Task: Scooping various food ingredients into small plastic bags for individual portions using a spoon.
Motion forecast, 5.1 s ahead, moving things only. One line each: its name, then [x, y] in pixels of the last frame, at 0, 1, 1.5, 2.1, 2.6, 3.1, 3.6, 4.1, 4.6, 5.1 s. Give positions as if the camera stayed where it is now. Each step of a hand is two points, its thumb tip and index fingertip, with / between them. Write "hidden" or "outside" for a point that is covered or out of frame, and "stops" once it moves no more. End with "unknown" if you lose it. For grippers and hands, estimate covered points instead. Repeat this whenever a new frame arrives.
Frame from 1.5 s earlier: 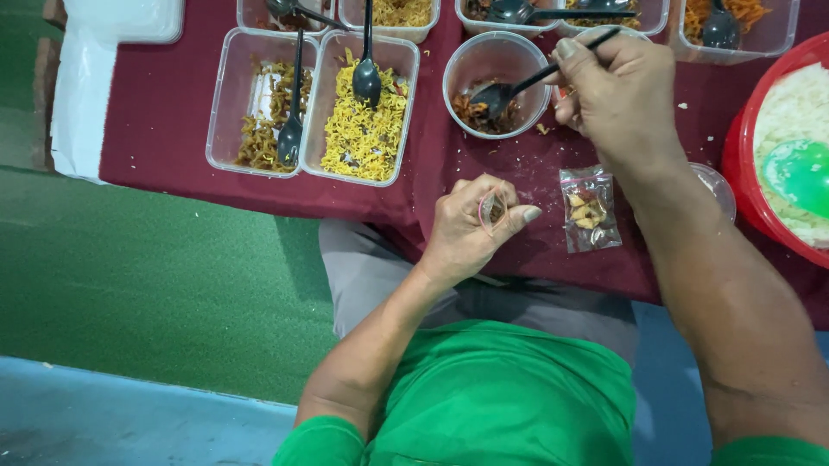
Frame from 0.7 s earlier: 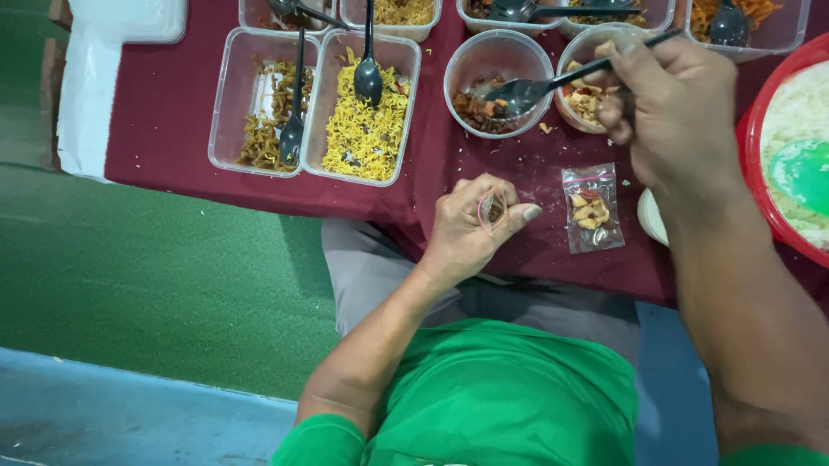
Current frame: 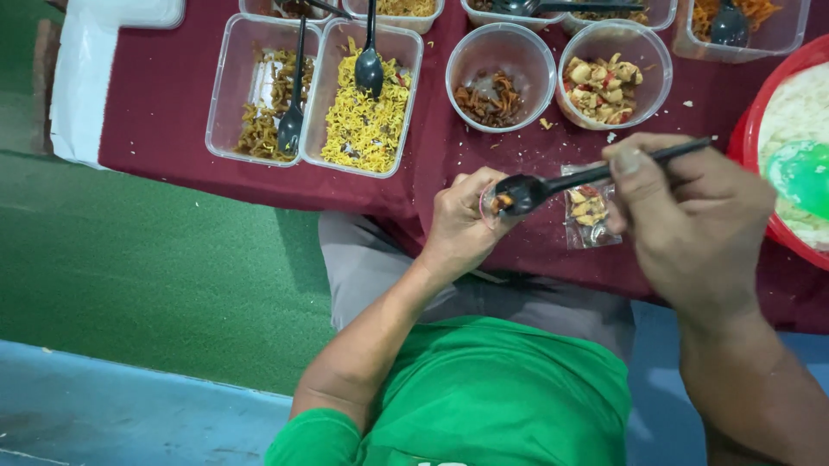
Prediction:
black plastic spork: [583, 176] [574, 77] [516, 68] [527, 72] [534, 73] [549, 71] [573, 74] [595, 102] [600, 166] [580, 178]
right hand: [616, 151]/[608, 153] [601, 63]/[591, 61] [532, 39]/[525, 59] [546, 36]/[541, 58] [559, 32]/[542, 70] [582, 30]/[566, 68] [613, 33]/[594, 58] [644, 65]/[626, 85] [643, 124]/[627, 138] [600, 152]/[592, 163]

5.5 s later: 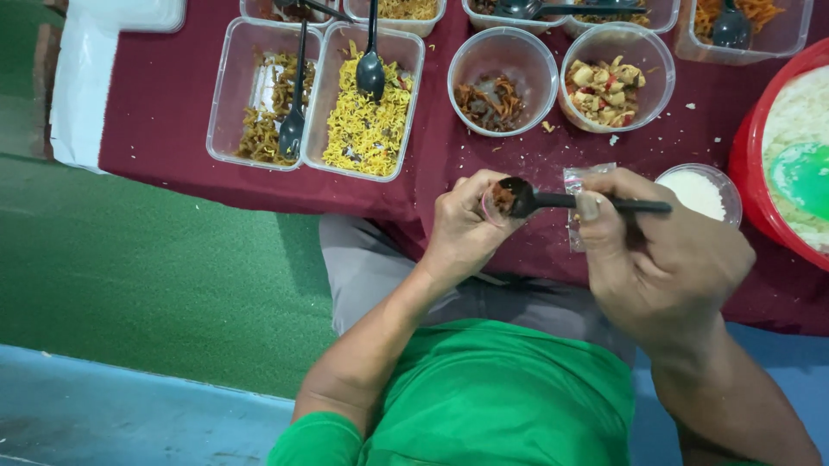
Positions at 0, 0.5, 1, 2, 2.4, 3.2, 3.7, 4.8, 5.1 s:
black plastic spork: [573, 201] [565, 211] [573, 215] [541, 229] [583, 210] [550, 112] [543, 86] [541, 79] [541, 79]
left hand: [528, 211]/[515, 195] [522, 210]/[514, 196] [527, 207]/[517, 196] [535, 211]/[521, 206] [527, 207]/[518, 203] [534, 206]/[512, 212] [535, 207]/[514, 210] [524, 207]/[519, 200] [519, 211]/[519, 200]
right hand: [591, 192]/[590, 181] [579, 213]/[579, 196] [590, 216]/[590, 201] [557, 248]/[559, 224] [609, 214]/[607, 198] [617, 85]/[617, 81] [617, 61]/[595, 49] [495, 235]/[509, 216] [506, 224]/[515, 209]

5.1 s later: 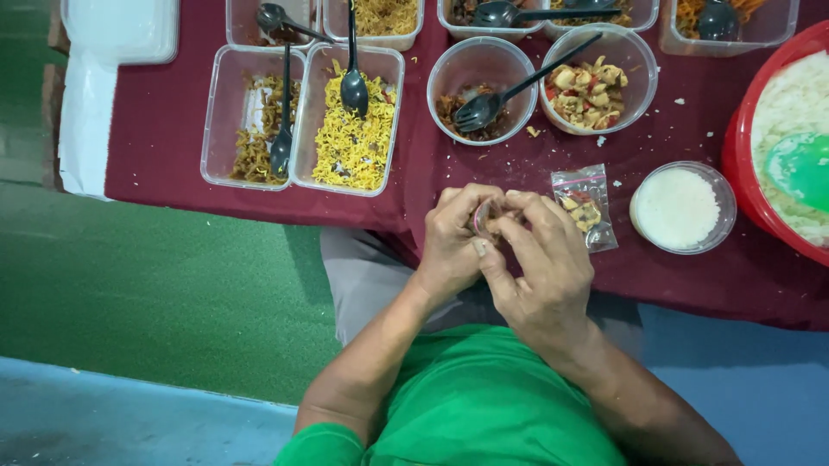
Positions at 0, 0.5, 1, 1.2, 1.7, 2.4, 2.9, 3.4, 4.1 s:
small zip bag of brown food: [487, 217] [497, 216] [533, 213] [531, 216] [519, 229] [534, 228] [569, 234] [546, 223] [545, 217]
left hand: [503, 220]/[502, 209] [531, 239]/[520, 198] [527, 227]/[522, 210] [522, 226]/[517, 203] [511, 208]/[521, 206] [523, 219]/[525, 211] [522, 217]/[525, 215] [527, 221]/[530, 218] [558, 253]/[553, 224]
right hand: [483, 237]/[493, 221] [525, 222]/[520, 217] [576, 205]/[567, 198] [574, 206]/[563, 202] [553, 219]/[559, 194] [558, 217]/[569, 190] [591, 220]/[607, 198] [573, 221]/[573, 208] [566, 236]/[578, 221]

